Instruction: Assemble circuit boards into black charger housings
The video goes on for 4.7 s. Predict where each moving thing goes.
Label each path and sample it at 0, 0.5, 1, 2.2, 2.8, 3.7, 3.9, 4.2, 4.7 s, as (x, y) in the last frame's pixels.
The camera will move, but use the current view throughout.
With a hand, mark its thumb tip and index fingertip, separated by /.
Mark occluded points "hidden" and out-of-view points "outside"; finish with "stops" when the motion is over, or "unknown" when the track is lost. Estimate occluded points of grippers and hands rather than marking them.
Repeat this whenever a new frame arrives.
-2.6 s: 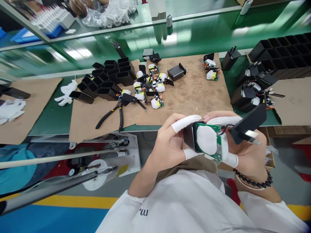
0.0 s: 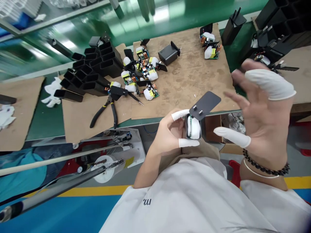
black charger housing: (188, 127) (188, 118) (187, 104) (188, 108) (196, 107) (173, 113) (171, 107) (174, 29) (171, 6)
circuit board with white pad and black plug cover: (194, 127) (195, 118) hidden hidden hidden (179, 112) hidden hidden hidden
left hand: (202, 149)/(195, 113) (202, 134)/(195, 106) (193, 109)/(186, 93) (198, 114)/(181, 96) (202, 116)/(186, 98) (161, 100)/(179, 111) (162, 100)/(175, 105) (142, 117)/(155, 105) (91, 91)/(89, 90)
right hand: (212, 131)/(240, 74) (207, 114)/(201, 103) (195, 108)/(192, 106) (199, 101)/(191, 106) (195, 109)/(181, 112) (197, 107)/(196, 84) (171, 116)/(166, 103) (172, 35)/(174, 33) (162, 7)/outside

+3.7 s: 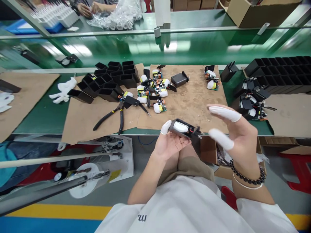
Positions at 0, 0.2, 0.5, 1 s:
black charger housing: (180, 129) (178, 123) (186, 65) (186, 49)
left hand: (171, 116)/(184, 127) (171, 116)/(181, 122) (154, 128)/(164, 119) (105, 97)/(104, 95)
right hand: (203, 127)/(204, 109) (178, 131)/(174, 119) (184, 68)/(186, 67) (179, 48)/(187, 38)

